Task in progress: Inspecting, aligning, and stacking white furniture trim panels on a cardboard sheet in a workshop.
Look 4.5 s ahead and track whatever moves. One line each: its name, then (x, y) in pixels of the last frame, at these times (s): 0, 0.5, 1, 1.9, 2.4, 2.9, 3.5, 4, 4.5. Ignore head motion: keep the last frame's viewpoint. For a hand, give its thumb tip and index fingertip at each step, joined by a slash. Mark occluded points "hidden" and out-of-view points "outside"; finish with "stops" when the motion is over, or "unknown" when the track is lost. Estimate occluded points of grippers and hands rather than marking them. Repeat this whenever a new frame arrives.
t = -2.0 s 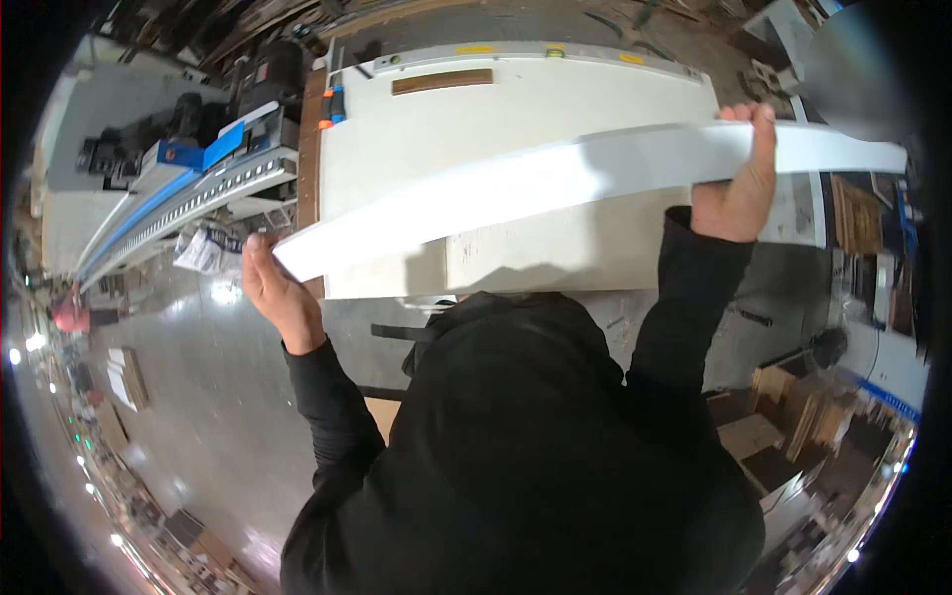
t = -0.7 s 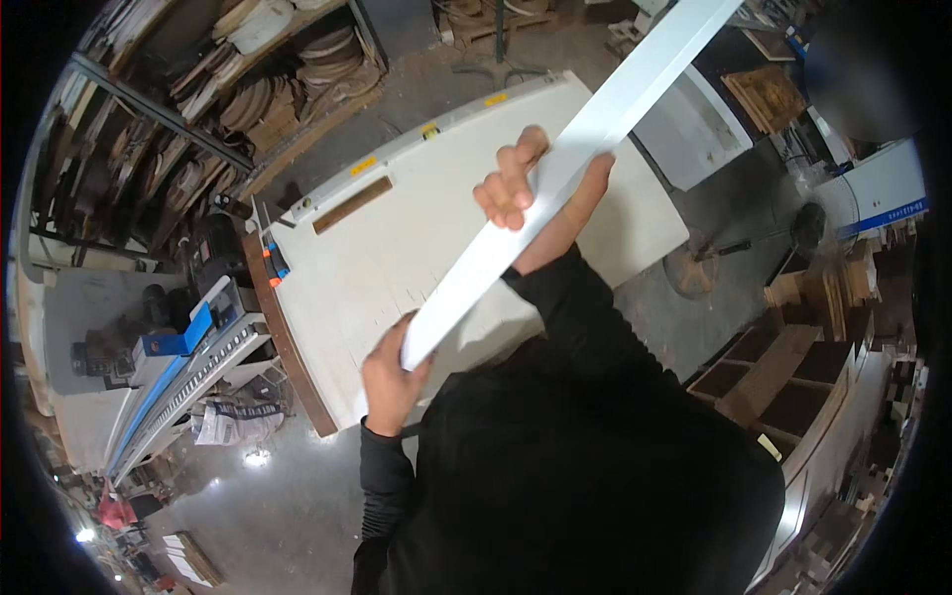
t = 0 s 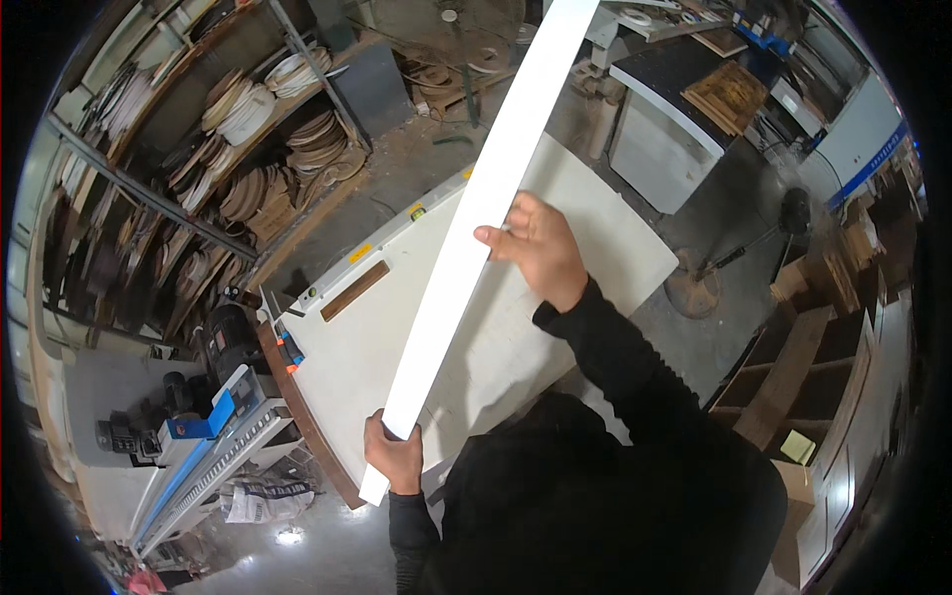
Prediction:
long white trim panel: (488, 201) (500, 220) (520, 248) (520, 290) (524, 349) (490, 362) (477, 400) (467, 400) (467, 395)
left hand: (409, 425)/(386, 412) (374, 449)/(355, 440) (351, 469)/(330, 463) (336, 476)/(312, 464) (380, 466)/(369, 456) (450, 408)/(439, 398) (406, 451)/(376, 451) (445, 435)/(393, 431) (472, 423)/(423, 405)
right hand: (482, 229)/(485, 208) (542, 169)/(534, 153) (628, 136)/(621, 120) (700, 145)/(674, 142) (624, 244)/(648, 225) (528, 364)/(513, 340) (528, 357)/(521, 350) (524, 356)/(519, 347) (521, 355)/(518, 344)

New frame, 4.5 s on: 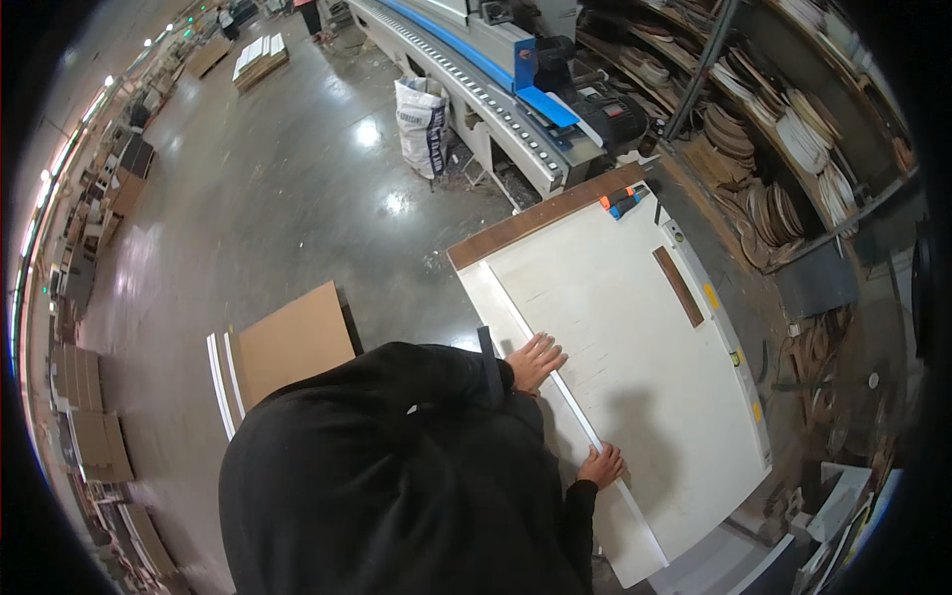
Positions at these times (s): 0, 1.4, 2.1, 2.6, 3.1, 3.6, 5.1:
left hand: (538, 395)/(567, 352) (544, 381)/(555, 366) (543, 374)/(554, 364) (544, 376)/(555, 362) (530, 385)/(557, 357) (505, 330)/(512, 290) (498, 341)/(504, 297)

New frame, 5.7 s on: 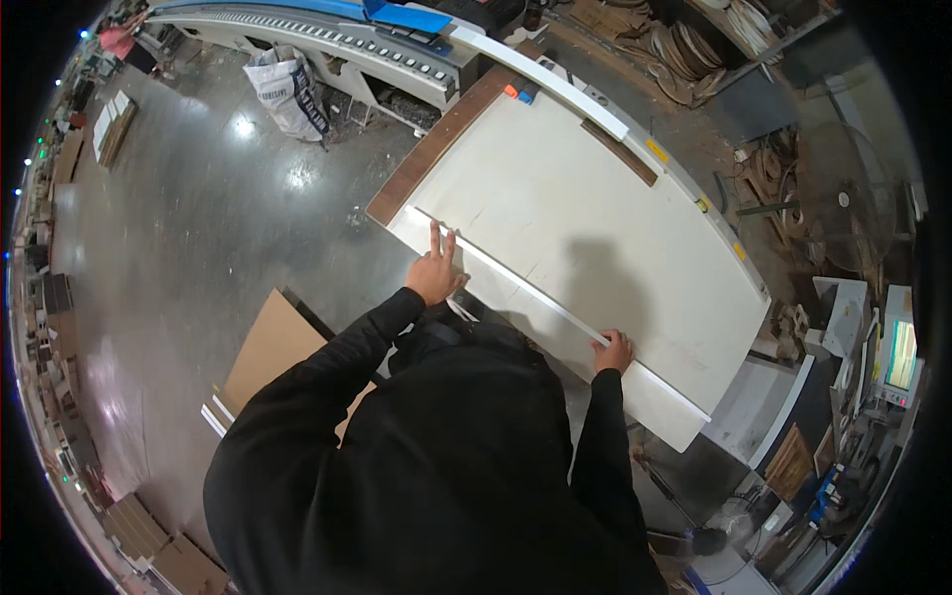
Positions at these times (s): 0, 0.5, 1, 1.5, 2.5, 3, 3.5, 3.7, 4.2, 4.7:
long white trim panel: (550, 303) (551, 305) (552, 309) (563, 316) (584, 336) (600, 335) (611, 349) (602, 345) (582, 327) (576, 329)
long white trim panel: (483, 45) (483, 45) (483, 45) (483, 45) (597, 134) (689, 339) (695, 411) (673, 394) (638, 356) (646, 359)
left hand: (461, 278)/(450, 232) (456, 287)/(451, 236) (444, 289)/(448, 237) (459, 265)/(459, 219) (561, 127)/(567, 109) (619, 283)/(628, 262) (583, 332)/(597, 322) (523, 301)/(547, 284) (384, 203)/(368, 163) (415, 217)/(393, 192)
right hand: (594, 343)/(604, 336) (597, 346)/(607, 340) (595, 345)/(604, 339) (593, 347)/(604, 341) (579, 340)/(595, 332) (590, 328)/(623, 305) (595, 330)/(620, 317) (591, 341)/(618, 327) (622, 361)/(636, 351) (621, 365)/(643, 355)

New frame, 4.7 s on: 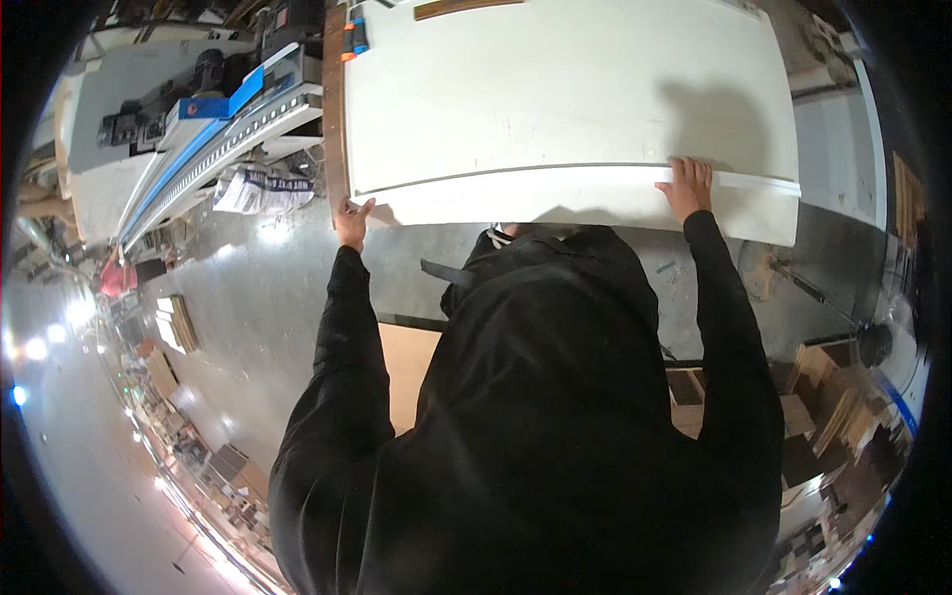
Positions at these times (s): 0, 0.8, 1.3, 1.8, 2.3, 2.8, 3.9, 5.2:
long white trim panel: (577, 180) (566, 177) (572, 176) (571, 181) (574, 182) (579, 185) (608, 188) (610, 178)
long white trim panel: (577, 173) (563, 169) (569, 167) (567, 173) (572, 174) (578, 176) (608, 178) (614, 170)
long white trim panel: hidden hidden hidden (285, 60) (285, 60) (285, 60) (386, 25) (624, 163)
left hand: (374, 200)/(350, 196) (372, 198)/(357, 195) (372, 196)/(365, 197) (370, 199)/(359, 199) (371, 198)/(358, 197) (405, 92)/(387, 75) (350, 48)/(342, 24) (514, 177)/(516, 162)
right hand: (658, 184)/(673, 159) (670, 185)/(680, 157) (671, 186)/(681, 159) (671, 190)/(679, 161) (659, 191)/(669, 160) (630, 189)/(637, 157) (629, 197)/(635, 169) (614, 182)/(628, 139)

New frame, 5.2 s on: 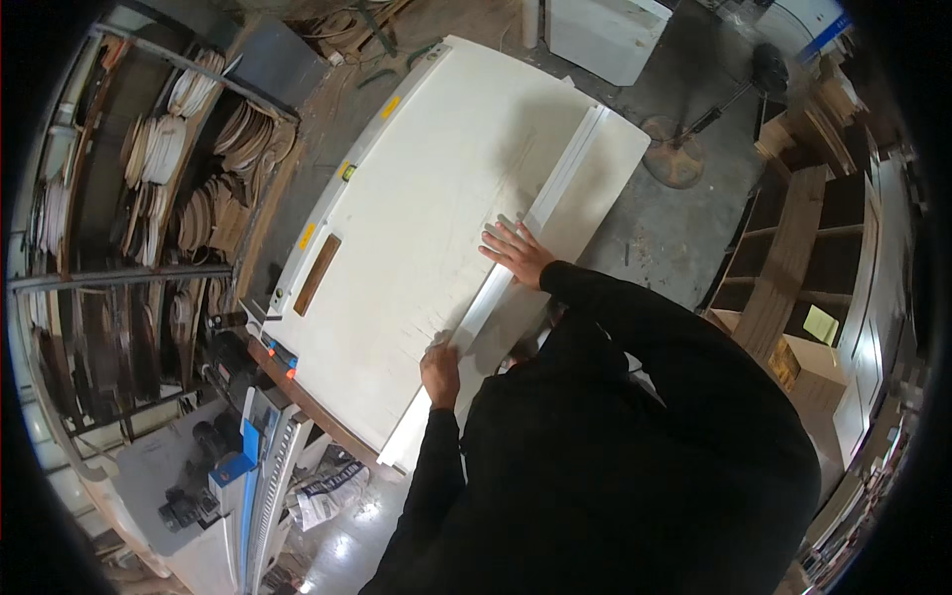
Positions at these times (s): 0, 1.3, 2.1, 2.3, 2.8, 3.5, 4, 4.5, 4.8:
long white trim panel: (504, 284) (500, 289) (490, 307) (484, 311) (487, 309) (490, 306) (485, 307) (491, 302) (473, 328)
long white trim panel: (498, 280) (494, 285) (485, 303) (479, 308) (481, 305) (484, 302) (480, 304) (485, 297) (466, 324)
long white trim panel: (491, 277) (485, 283) (461, 322) (450, 335) (453, 334) (459, 326) (456, 325) (460, 322) (442, 349)
left hand: (457, 351)/(449, 340) (386, 444)/(383, 447) (392, 438)/(384, 448) (424, 401)/(389, 409) (445, 386)/(418, 376) (448, 383)/(424, 370) (435, 401)/(412, 389) (374, 477)/(363, 475) (387, 446)/(383, 453)
right hand: (511, 280)/(483, 250) (514, 280)/(495, 255) (525, 264)/(504, 243) (523, 263)/(504, 243) (523, 264)/(505, 242) (521, 266)/(501, 245) (520, 267)/(501, 246) (521, 265)/(501, 244) (523, 258)/(500, 234)

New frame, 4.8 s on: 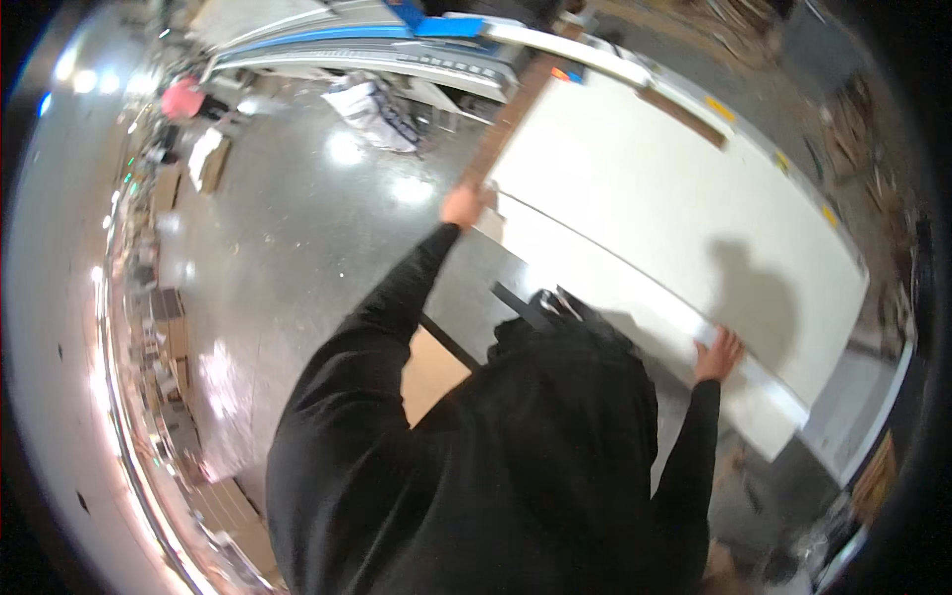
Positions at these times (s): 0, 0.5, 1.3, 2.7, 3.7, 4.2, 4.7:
long white trim panel: (643, 297) (634, 290) (670, 327) (701, 347) (654, 308) (650, 308) (640, 305)
long white trim panel: (647, 290) (638, 283) (673, 322) (704, 342) (657, 303) (654, 301) (644, 298)
long white trim panel: (652, 284) (641, 276) (677, 317) (707, 336) (661, 297) (659, 295) (648, 292)
long white trim panel: (513, 34) (513, 34) (513, 34) (710, 331) (687, 302) (682, 298) (670, 293)
left hand: (491, 194)/(477, 189) (515, 202)/(495, 200) (540, 157)/(543, 155) (650, 302)/(661, 286) (519, 206)/(489, 189) (513, 208)/(486, 190) (506, 200)/(481, 190)
right hand: (698, 344)/(722, 324) (700, 351)/(723, 334) (693, 353)/(714, 335) (690, 338)/(721, 319) (794, 405)/(813, 415) (799, 409)/(809, 409) (798, 406)/(806, 406)

